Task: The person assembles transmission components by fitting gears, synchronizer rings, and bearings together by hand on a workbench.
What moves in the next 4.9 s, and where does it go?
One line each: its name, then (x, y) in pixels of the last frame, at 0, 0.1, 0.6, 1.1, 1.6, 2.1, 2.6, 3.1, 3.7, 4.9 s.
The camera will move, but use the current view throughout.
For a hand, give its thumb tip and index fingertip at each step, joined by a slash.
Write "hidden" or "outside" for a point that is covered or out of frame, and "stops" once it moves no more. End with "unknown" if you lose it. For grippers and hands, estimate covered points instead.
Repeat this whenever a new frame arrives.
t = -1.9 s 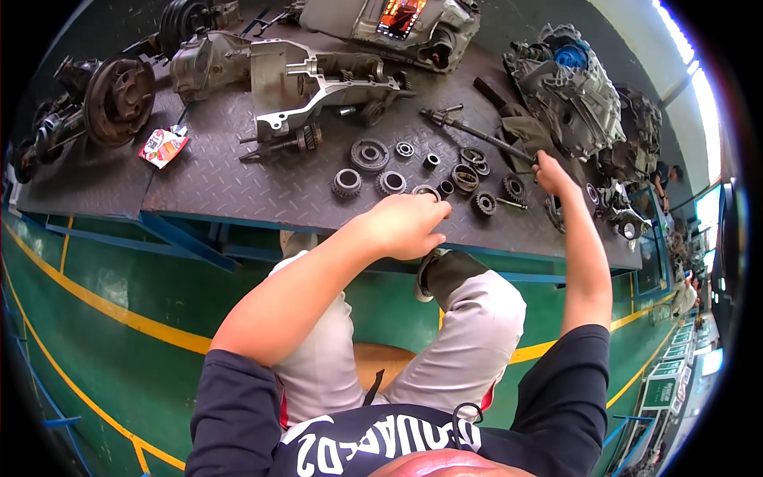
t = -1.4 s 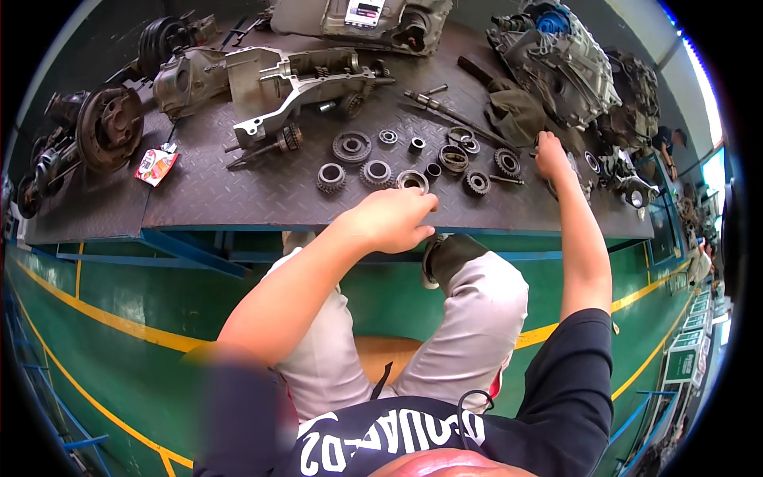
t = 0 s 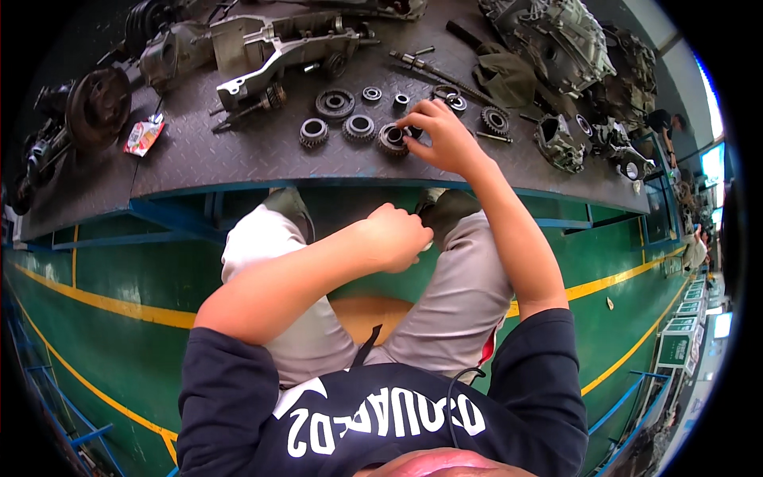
left hand: (409, 264)/(412, 242) (406, 261)/(408, 239) (448, 254)/(455, 235) (441, 288)/(434, 263) (435, 283)/(437, 252) (459, 248)/(477, 245) (393, 267)/(400, 252) (400, 282)/(410, 270) (402, 287)/(411, 272) (398, 279)/(401, 269)
right hand: (410, 140)/(403, 128) (402, 140)/(403, 130) (397, 133)/(395, 123) (419, 115)/(411, 101) (437, 113)/(429, 98) (439, 127)/(433, 106) (447, 120)/(438, 93) (439, 121)/(440, 114) (439, 116)/(441, 108) (427, 115)/(435, 110)

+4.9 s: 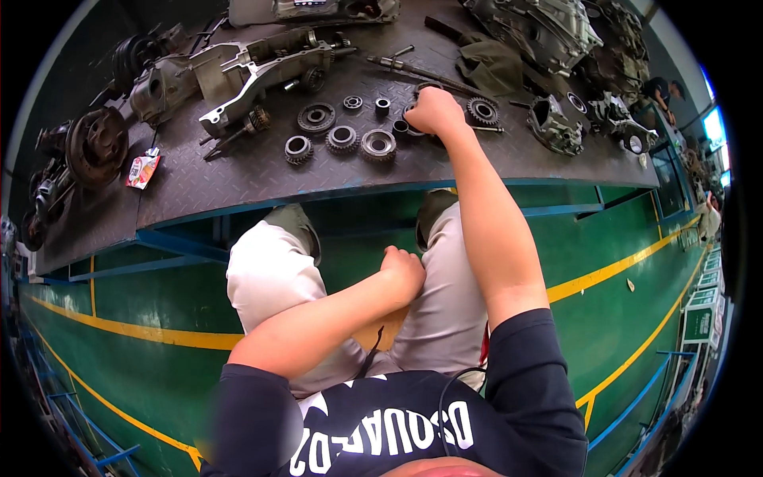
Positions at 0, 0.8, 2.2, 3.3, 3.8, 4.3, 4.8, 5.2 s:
large steel synchronizer sleeve ring: (416, 119) (418, 121) (418, 136) stops
brass synchronizer ring: (416, 117) (418, 118) (418, 133) stops
right hand: (413, 116)/(421, 110) (416, 123)/(422, 113) (429, 147)/(425, 138) (424, 125)/(421, 115) (424, 118)/(418, 110) (424, 125)/(417, 113) (424, 139)/(410, 121) (419, 143)/(411, 127)

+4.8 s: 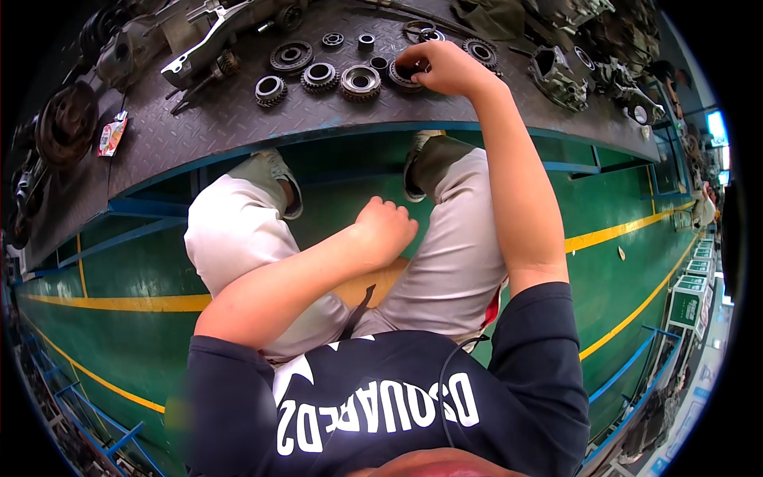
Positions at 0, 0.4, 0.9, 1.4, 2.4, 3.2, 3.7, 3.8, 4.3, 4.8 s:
large steel synchronizer sleeve ring: (408, 74) (406, 74) (406, 75) (407, 74) (407, 75) (414, 43) (413, 45) (411, 44) (403, 38) (356, 30)
brass synchronizer ring: (408, 72) (406, 72) (406, 73) (407, 72) (407, 72) (414, 42) (413, 44) (411, 43) (403, 38) (356, 30)
left hand: (388, 250)/(398, 229) (389, 250)/(399, 233) (389, 251)/(398, 231) (389, 249)/(398, 231) (390, 244)/(398, 230) (389, 250)/(399, 230) (389, 250)/(398, 229) (389, 250)/(399, 229) (389, 250)/(399, 229) (342, 29)/(343, 37)
right hand: (412, 78)/(397, 59) (407, 82)/(399, 65) (425, 81)/(397, 66) (416, 83)/(399, 66) (408, 77)/(403, 69) (411, 47)/(416, 41) (412, 46)/(418, 39) (411, 48)/(418, 40) (411, 34)/(417, 28) (393, 17)/(370, 18)

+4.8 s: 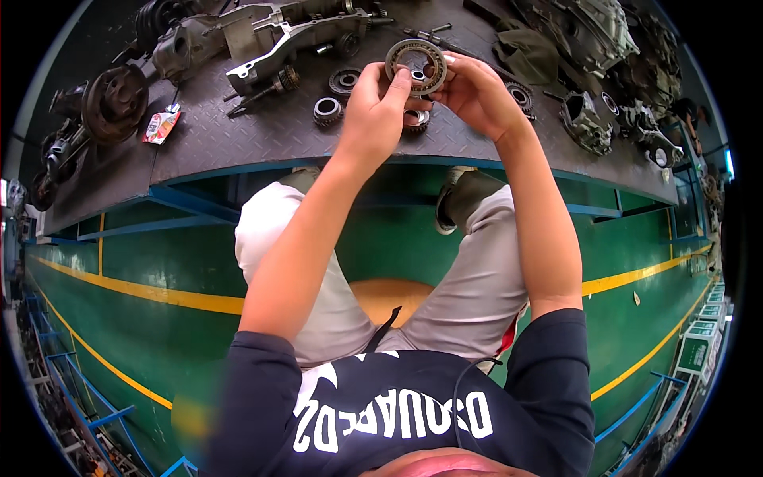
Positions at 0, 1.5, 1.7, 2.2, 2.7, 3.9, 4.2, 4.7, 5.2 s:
large steel synchronizer sleeve ring: (416, 68) (394, 47) (397, 47) (391, 51) (386, 56) (338, 50) (329, 66) (312, 86) (301, 89)
brass synchronizer ring: (416, 68) (397, 49) (402, 48) (392, 50) (386, 55) (447, 95) (463, 97) (467, 91) (467, 91)
left hand: (406, 67)/(403, 72) (363, 38)/(376, 46) (359, 42)/(381, 44) (350, 42)/(378, 47) (356, 48)/(377, 52) (304, 48)/(331, 49) (319, 51)/(314, 45) (313, 72)/(306, 72) (309, 89)/(300, 79)
right hand: (449, 60)/(429, 58) (420, 49)/(404, 35) (428, 50)/(406, 31) (412, 51)/(400, 29) (408, 58)/(400, 34) (455, 102)/(445, 86) (472, 98)/(460, 85) (469, 84)/(465, 71) (440, 107)/(433, 89)

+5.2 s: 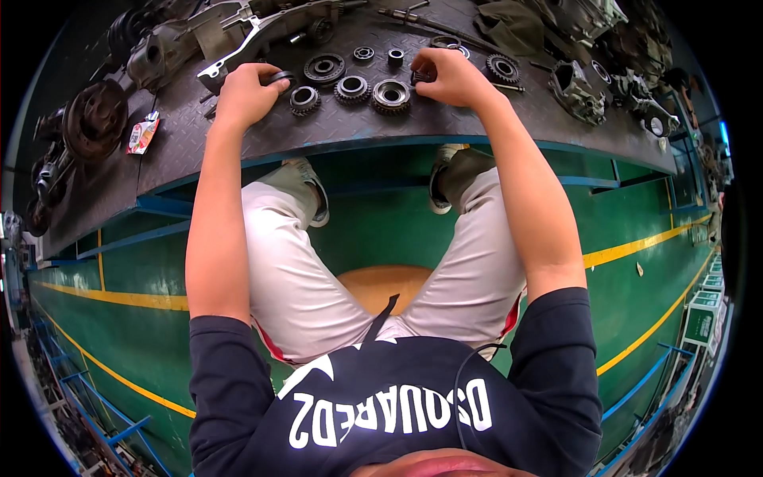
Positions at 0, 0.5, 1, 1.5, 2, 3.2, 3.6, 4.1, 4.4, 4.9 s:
large steel synchronizer sleeve ring: (277, 81) (278, 93) (280, 92) (282, 109) hidden hidden hidden (263, 109) stops
brass synchronizer ring: (449, 67) (448, 67) (448, 67) (448, 67) (448, 67) (448, 67) (455, 71) (438, 62) (350, 90) (339, 110)
dark cylindrical needle bearing: (422, 78) (378, 83) (295, 87) (300, 89) (300, 86) hidden hidden hidden hidden hidden
small helical gear: (304, 101) (304, 101) (304, 101) (304, 101) (304, 101) (311, 97) (315, 99) (341, 118) stops
left hand: (284, 81)/(274, 71) (281, 102)/(279, 86) (274, 113)/(273, 97) (272, 132)/(275, 117) (302, 112)/(296, 83) (311, 101)/(315, 81) (313, 105)/(312, 95) (334, 130)/(336, 119) (329, 126)/(329, 95) (326, 135)/(323, 94)
right hand: (421, 84)/(413, 67) (386, 92)/(377, 74) (304, 93)/(296, 75) (321, 94)/(309, 77) (316, 97)/(305, 85) (450, 64)/(443, 45) (453, 80)/(454, 63) (436, 70)/(439, 50) (365, 111)/(351, 87) (345, 127)/(327, 99)

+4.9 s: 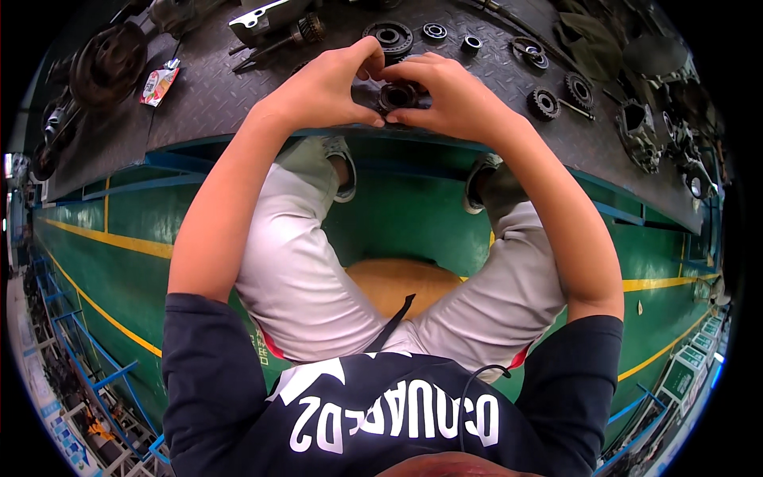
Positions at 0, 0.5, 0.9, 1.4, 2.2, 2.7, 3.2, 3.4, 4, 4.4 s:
brass synchronizer ring: (401, 95) (405, 101) (401, 99) (400, 97) (398, 98) (376, 85) (387, 9) outside (506, 9) (482, 43)
small helical gear: (397, 103) (402, 108) (398, 105) (397, 101) (394, 101) (375, 88) (393, 13) outside (502, 16) (484, 41)
left hand: (374, 117)/(380, 69) (382, 115)/(389, 67) (374, 115)/(388, 67) (375, 108)/(393, 63) (381, 118)/(398, 72) (365, 98)/(383, 64) (377, 36)/(366, 1) outside (482, 79)/outside (470, 93)/outside
right hand: (399, 113)/(384, 76) (414, 118)/(390, 73) (403, 117)/(390, 77) (404, 111)/(390, 74) (485, 52)/(476, 30) (524, 61)/(523, 45) (429, 60)/(431, 7) (409, 24)/outside (497, 65)/outside (482, 61)/(451, 7)

